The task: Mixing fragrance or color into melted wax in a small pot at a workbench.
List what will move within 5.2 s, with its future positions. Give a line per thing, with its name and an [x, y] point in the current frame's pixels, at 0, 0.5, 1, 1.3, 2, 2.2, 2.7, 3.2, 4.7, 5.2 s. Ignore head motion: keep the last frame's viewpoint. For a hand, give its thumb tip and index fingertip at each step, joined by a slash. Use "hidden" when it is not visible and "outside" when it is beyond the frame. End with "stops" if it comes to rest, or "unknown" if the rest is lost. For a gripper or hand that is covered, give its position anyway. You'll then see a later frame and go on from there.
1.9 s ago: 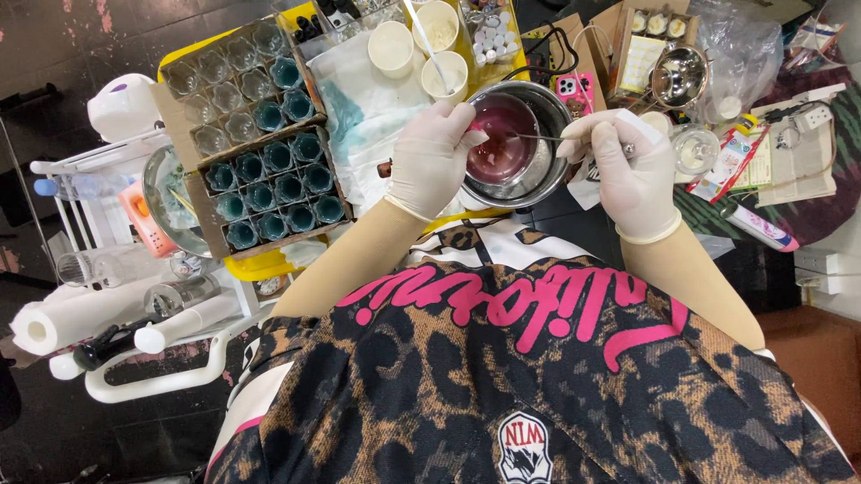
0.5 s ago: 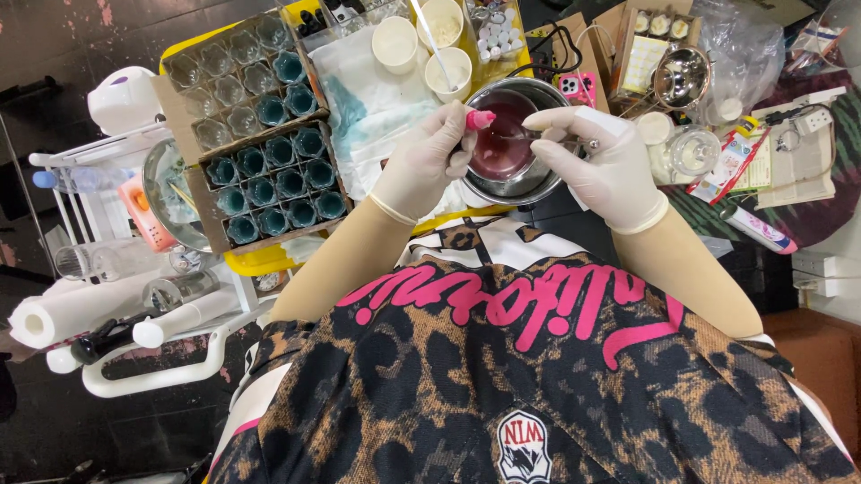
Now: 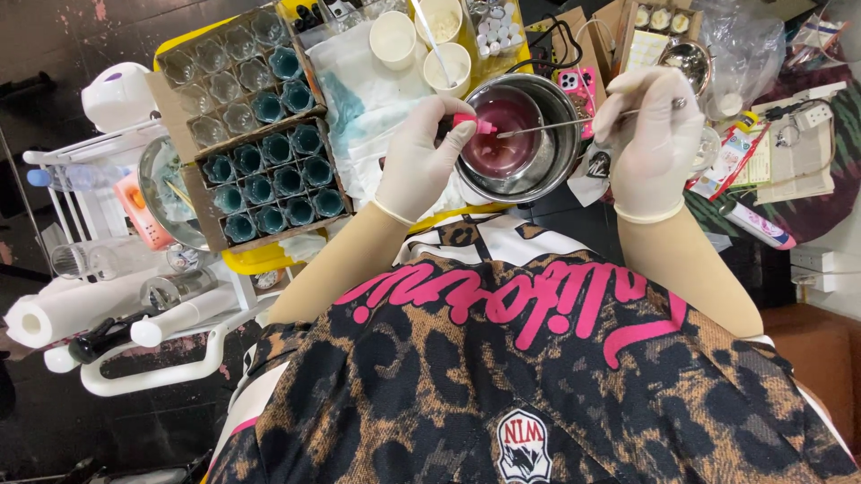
small pink dye bottle: [468, 124] [473, 137] [475, 139] [473, 138] [468, 119] [477, 129] [495, 137] [480, 154] stops
thin metal stirring spoon: [572, 122] [571, 127] [536, 143] [535, 147] [542, 136] [546, 146] [541, 143] [523, 148] stops
left hand: [471, 128]/[468, 119] [473, 145]/[471, 124] [476, 147]/[472, 129] [474, 146]/[470, 127] [446, 106]/[473, 121] [453, 111]/[488, 129] [471, 129]/[506, 159] [472, 168]/[454, 137] [476, 156]/[475, 97] [479, 163]/[471, 96]
right hand: [664, 81]/[614, 99] [657, 113]/[614, 112] [579, 158]/[553, 145] [572, 156]/[551, 147] [552, 135]/[548, 117] [511, 165]/[511, 119] [485, 158]/[488, 126] [463, 170]/[487, 154] [476, 168]/[475, 137] [478, 172]/[485, 145]

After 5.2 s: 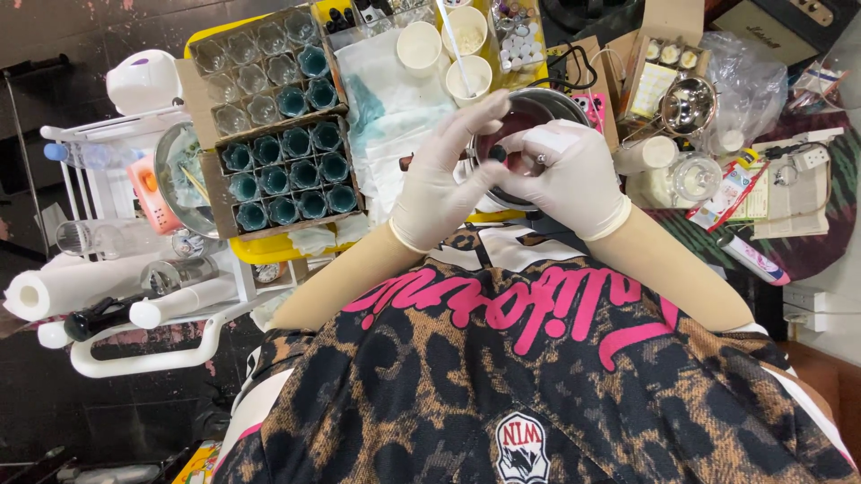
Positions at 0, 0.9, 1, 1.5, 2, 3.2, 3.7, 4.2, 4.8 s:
small pink dye bottle: [499, 157] [355, 52] [327, 30] hidden hidden hidden hidden hidden hidden
small black bottle cap: [496, 153] [344, 44] [314, 25] hidden hidden hidden hidden hidden hidden
thin metal stirring spoon: [537, 159] [537, 153] [539, 153] [523, 135] [531, 135] [537, 165] [556, 149] [558, 147] [563, 147]
left hand: [501, 166]/[501, 101] [354, 49]/[348, 25] [319, 28]/[310, 3] [345, 6]/outside outside [437, 156]/[436, 138] stops
right hand: [496, 176]/[505, 151] [521, 154]/[517, 147] [532, 145]/[524, 143] [531, 129]/[519, 130] [531, 129]/[522, 126] [545, 165]/[539, 171] [571, 151]/[561, 159] [584, 146]/[570, 156] [594, 136]/[579, 147]

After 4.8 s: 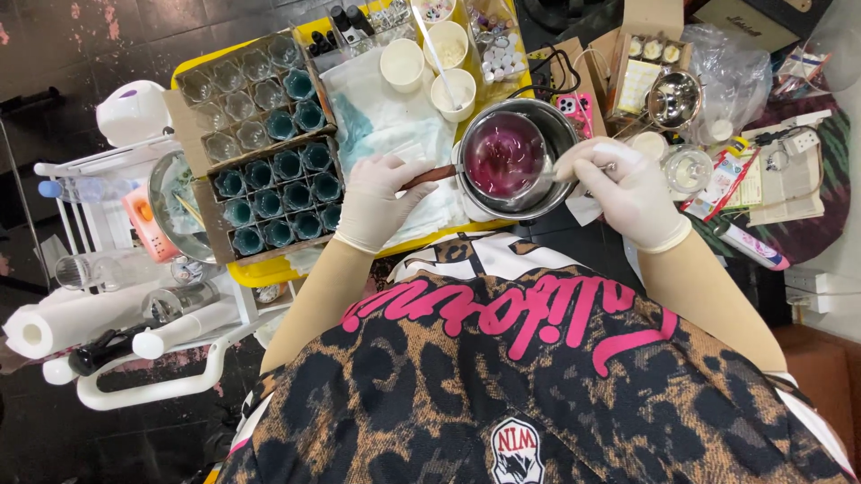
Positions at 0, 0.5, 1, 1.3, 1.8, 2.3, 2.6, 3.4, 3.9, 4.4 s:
thin metal stirring spoon: [554, 171] [560, 149] [563, 144] [556, 150] [545, 181] [528, 169] [519, 181] [497, 192] [509, 173] [570, 129]
left hand: [434, 187]/[434, 170] [435, 187]/[434, 170] [435, 187]/[433, 167] [435, 187]/[433, 171] [435, 190]/[433, 174] [426, 190]/[425, 174] [422, 185]/[422, 167] [417, 181]/[421, 164] [427, 186]/[428, 169] [430, 189]/[430, 169]
right hand: [584, 158]/[569, 169] [591, 144]/[576, 154] [594, 144]/[577, 154] [587, 150]/[571, 162] [574, 170]/[559, 179] [547, 175]/[537, 177] [535, 186]/[526, 187] [508, 193]/[502, 190] [516, 185]/[512, 183] [599, 120]/[590, 129]

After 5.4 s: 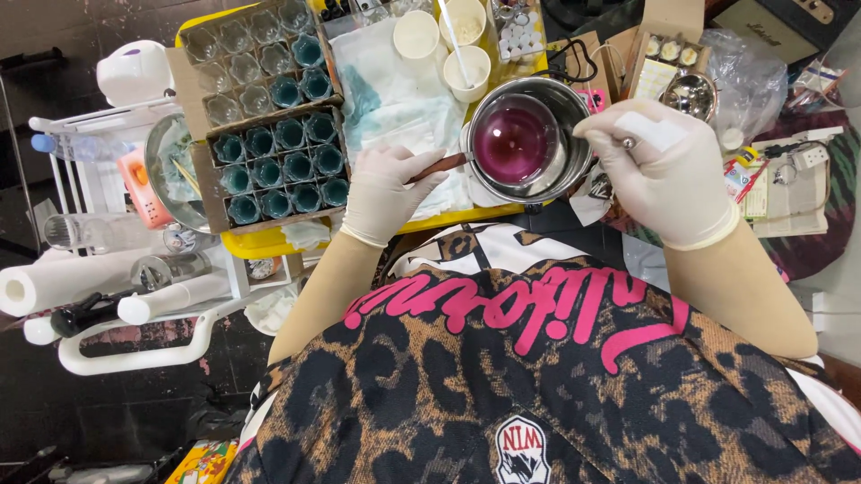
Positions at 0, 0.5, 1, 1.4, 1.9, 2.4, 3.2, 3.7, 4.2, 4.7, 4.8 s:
thin metal stirring spoon: [573, 132] [561, 149] [560, 147] [571, 138] [553, 164] [572, 139] [540, 139] [556, 173] [530, 190] [523, 177] [532, 171]
right hand: [589, 135]/[586, 134] [572, 154]/[572, 154] [573, 148]/[573, 148] [586, 142]/[585, 143] [565, 168]/[565, 165] [590, 139]/[588, 140] [550, 154]/[548, 152] [566, 179]/[563, 175] [544, 202]/[537, 197] [542, 178]/[536, 173] [547, 172]/[540, 166]

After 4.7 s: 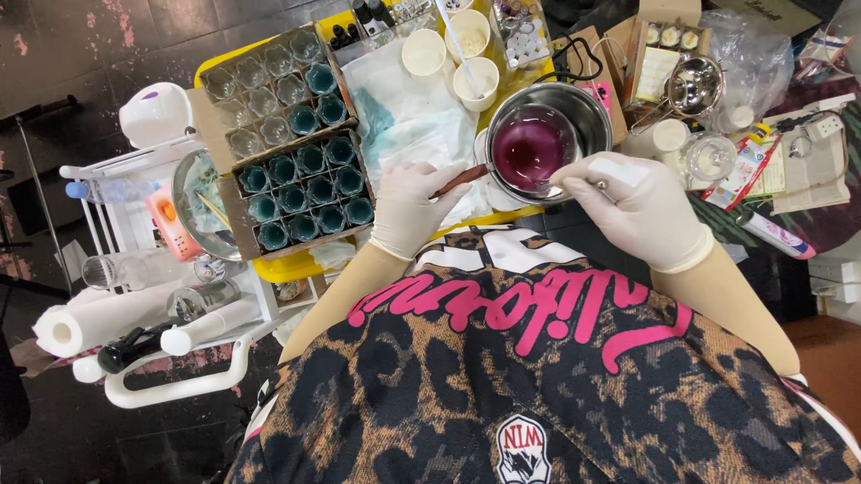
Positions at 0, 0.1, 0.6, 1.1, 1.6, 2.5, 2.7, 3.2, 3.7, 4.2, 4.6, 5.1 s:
thin metal stirring spoon: [552, 181] [561, 175] [575, 169] [569, 160] [574, 194] [567, 179] [586, 180] [569, 186] [556, 185] [557, 189] [583, 183] [570, 190]
right hand: [571, 182]/[564, 177] [577, 175]/[568, 170] [589, 176]/[584, 171] [583, 163]/[575, 159] [593, 200]/[582, 197] [591, 182]/[577, 179] [606, 176]/[593, 175] [590, 188]/[578, 189] [571, 189]/[560, 188] [578, 194]/[569, 192] [603, 183]/[591, 183] [593, 187]/[581, 186]

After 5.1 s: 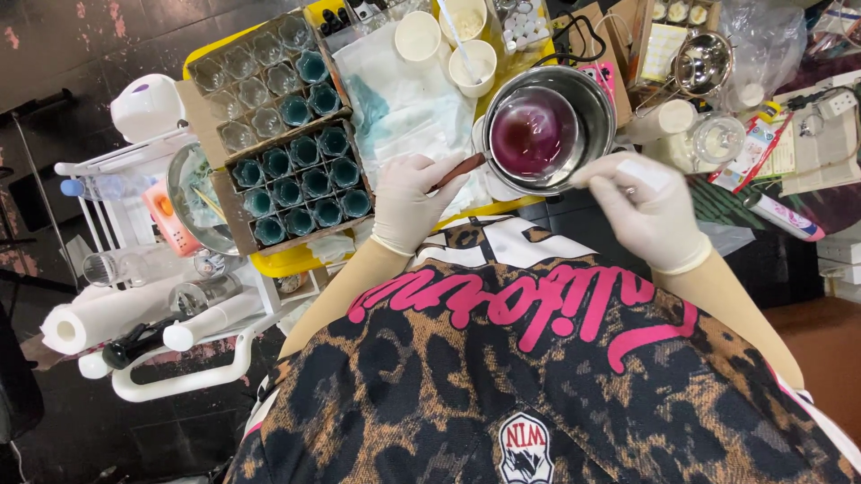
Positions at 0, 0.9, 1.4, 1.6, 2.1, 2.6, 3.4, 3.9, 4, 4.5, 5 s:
thin metal stirring spoon: [573, 180] [577, 173] [585, 166] [549, 178] [551, 170] [550, 162] [564, 155] [569, 170] [559, 171] [557, 159] [575, 150]
right hand: [597, 177]/[584, 176] [598, 173]/[585, 172] [602, 165]/[590, 165] [564, 183]/[552, 179] [566, 174]/[554, 169] [566, 167]/[555, 165] [582, 155]/[572, 152] [586, 168]/[574, 167] [572, 172]/[560, 172] [577, 171]/[566, 170] [598, 158]/[585, 158]

